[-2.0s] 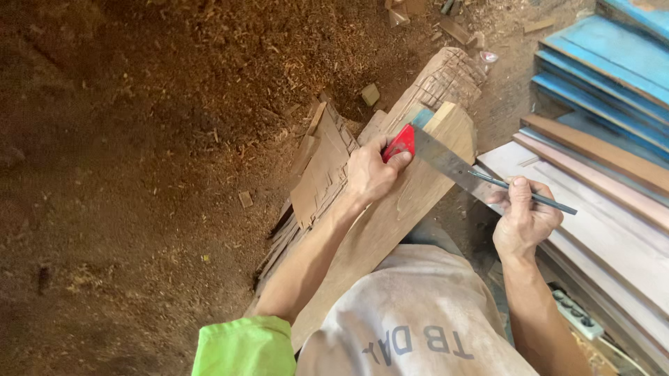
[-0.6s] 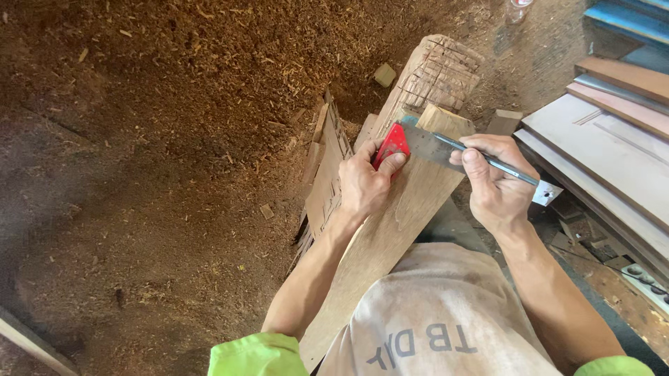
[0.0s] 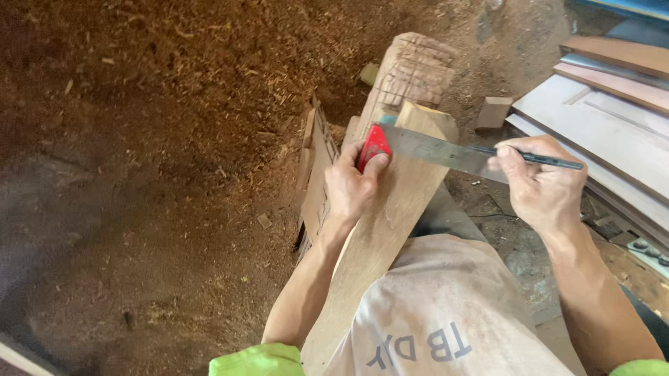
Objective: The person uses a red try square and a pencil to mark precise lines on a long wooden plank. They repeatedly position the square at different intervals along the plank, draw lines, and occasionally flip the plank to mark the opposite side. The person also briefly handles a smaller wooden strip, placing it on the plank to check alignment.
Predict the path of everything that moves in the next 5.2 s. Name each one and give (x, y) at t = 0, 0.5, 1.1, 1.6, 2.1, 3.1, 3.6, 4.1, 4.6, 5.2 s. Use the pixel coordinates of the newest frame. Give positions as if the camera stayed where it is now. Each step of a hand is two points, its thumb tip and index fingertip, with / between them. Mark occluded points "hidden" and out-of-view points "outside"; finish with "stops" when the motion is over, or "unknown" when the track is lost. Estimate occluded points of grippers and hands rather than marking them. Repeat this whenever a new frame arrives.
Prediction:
red-handled steel try square: (418, 145) (423, 149) (392, 196) (373, 209) (389, 202) (393, 195) (396, 203) (392, 207) (390, 203) (387, 204)
dark pencil: (528, 157) (554, 158) (520, 191) (493, 198) (453, 206) (452, 209) (507, 215) (480, 212) (451, 215) (440, 211)
left hand: (381, 156)/(370, 143) (380, 157)/(368, 147) (351, 202)/(344, 191) (341, 215)/(334, 200) (361, 206)/(352, 191) (362, 203)/(352, 192) (356, 209)/(348, 196) (359, 214)/(351, 202) (358, 211)/(348, 198) (358, 213)/(351, 202)
right hand: (502, 144)/(501, 148) (534, 146)/(529, 146) (504, 184)/(500, 180) (479, 191)/(478, 191) (437, 199)/(437, 196) (437, 207)/(434, 200) (493, 211)/(489, 205) (464, 205)/(462, 206) (434, 209)/(436, 206) (423, 205)/(425, 202)

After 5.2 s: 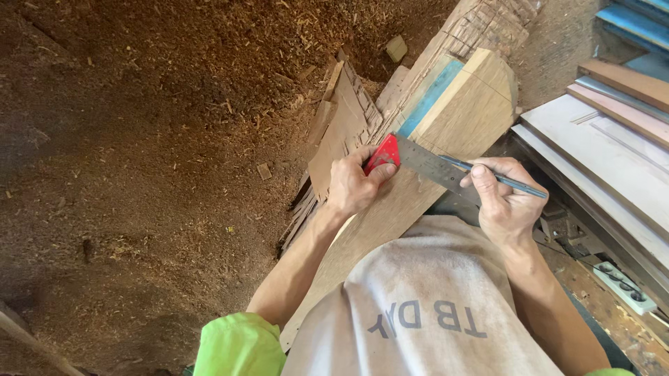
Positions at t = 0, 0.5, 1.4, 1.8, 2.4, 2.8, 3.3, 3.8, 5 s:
red-handled steel try square: (426, 164) (424, 161) (427, 164) (429, 160) (429, 156) (424, 153) (435, 159) (469, 123) (414, 164)
dark pencil: (493, 175) (478, 180) (545, 193) (538, 191) (509, 184) (476, 164) (552, 183) (586, 185) (598, 214)
left hand: (394, 168)/(385, 157) (392, 167)/(382, 150) (390, 166)/(379, 149) (394, 161)/(381, 143) (397, 160)/(384, 143) (397, 159)/(386, 143) (397, 157)/(385, 144) (426, 125)/(417, 120) (370, 172)/(366, 166)
right hand: (477, 166)/(475, 165) (464, 176)/(465, 168) (529, 186)/(527, 181) (524, 183)/(522, 179) (494, 176)/(491, 172) (459, 162)/(457, 154) (536, 176)/(533, 171) (567, 170)/(563, 170) (583, 200)/(556, 191)

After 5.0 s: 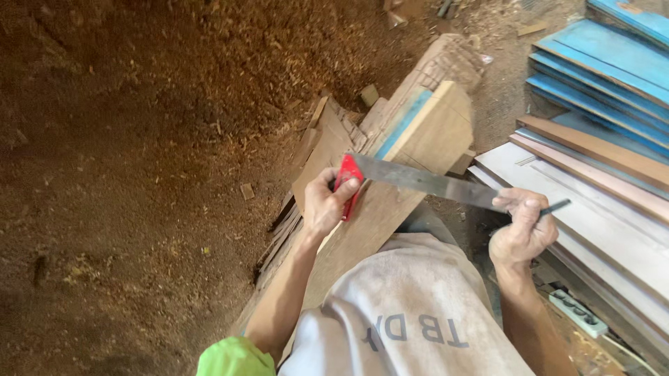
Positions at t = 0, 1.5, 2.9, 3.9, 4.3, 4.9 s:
red-handled steel try square: (395, 174) (393, 233) (412, 220) (407, 213) (407, 214) (401, 218)
dark pencil: (546, 211) (518, 141) (519, 105) (492, 93) (490, 92) (519, 67)
left hand: (356, 182)/(351, 178) (384, 268)/(372, 267) (369, 241)/(370, 246) (366, 238)/(368, 243) (372, 239)/(368, 245) (361, 246)/(362, 244)
right hand: (533, 200)/(512, 196) (483, 153)/(487, 157) (474, 125)/(501, 127) (471, 124)/(465, 116) (468, 127)/(463, 122) (483, 103)/(479, 100)

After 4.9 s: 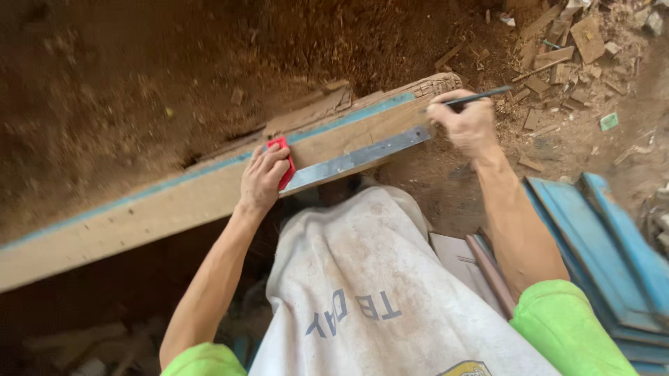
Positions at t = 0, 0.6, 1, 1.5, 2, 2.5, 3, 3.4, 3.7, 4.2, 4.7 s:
red-handled steel try square: (328, 169) (382, 124) (402, 139) (376, 109) (330, 160) (328, 157) (330, 158) stops
dark pencil: (470, 98) (485, 203) (470, 231) (495, 207) (451, 109) (453, 103) (457, 109) (468, 100) (449, 92) stops
left hand: (284, 168)/(285, 164) (355, 96)/(363, 84) (378, 109)/(380, 92) (334, 96)/(332, 96) (287, 175)/(280, 175) (283, 174)/(281, 174) (287, 169)/(285, 171) (287, 168)/(285, 171) (286, 168)/(284, 170) stops
right hand: (435, 111)/(434, 109) (465, 180)/(466, 181) (465, 212)/(460, 208) (491, 194)/(472, 196) (417, 122)/(430, 132) (419, 115)/(435, 127) (422, 125)/(440, 135) (451, 100)/(441, 115) (422, 99)/(420, 105) (418, 113)/(419, 111) (424, 113)/(422, 112)

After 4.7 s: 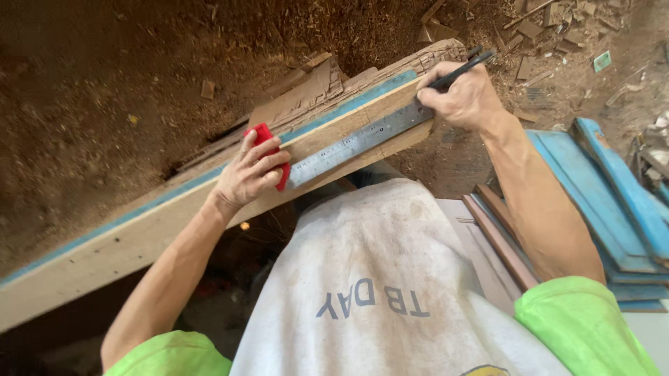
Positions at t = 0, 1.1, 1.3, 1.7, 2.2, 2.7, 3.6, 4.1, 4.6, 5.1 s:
red-handled steel try square: (330, 157) (408, 120) (407, 117) (404, 109) (406, 118) (405, 118) (310, 165) (301, 202) (226, 261) (200, 308)
dark pencil: (455, 74) (486, 166) (473, 156) (449, 118) (467, 157) (471, 152) (482, 124) (358, 196) (263, 247) (209, 271)
left hand: (273, 175)/(275, 178) (381, 96)/(383, 75) (380, 96)/(383, 76) (378, 97)/(382, 76) (379, 96)/(381, 74) (378, 97)/(380, 74) (265, 167)/(261, 153) (273, 206)/(270, 191) (215, 275)/(212, 260) (203, 326)/(200, 317)
right hand: (427, 97)/(424, 95) (469, 155)/(469, 149) (459, 145)/(456, 138) (437, 110)/(439, 103) (458, 146)/(454, 143) (462, 141)/(458, 138) (471, 124)/(446, 137) (344, 199)/(357, 206) (259, 261)/(268, 251) (218, 284)/(217, 275)

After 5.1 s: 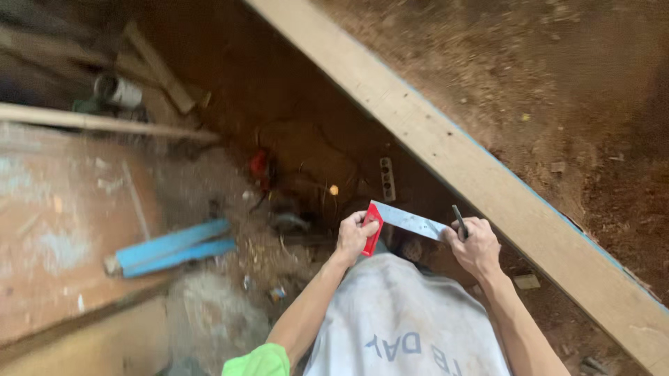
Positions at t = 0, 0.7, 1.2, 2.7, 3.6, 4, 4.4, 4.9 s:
red-handled steel try square: (398, 217) (348, 173) (225, 60) (291, 19) (321, 29) (308, 18) (296, 17) (309, 17)
dark pencil: (460, 222) (412, 173) (313, 96) (288, 50) (285, 131) (287, 105) (288, 70) (306, 57)
left hand: (378, 224)/(375, 216) (318, 178)/(320, 175) (216, 89)/(210, 85) outside outside outside outside outside
right hand: (446, 233)/(454, 230) (402, 181)/(408, 176) (302, 103)/(308, 99) (282, 47)/(277, 57) (284, 118)/(278, 126) (289, 92)/(286, 98) (286, 59)/(287, 64) (309, 50)/(307, 56)

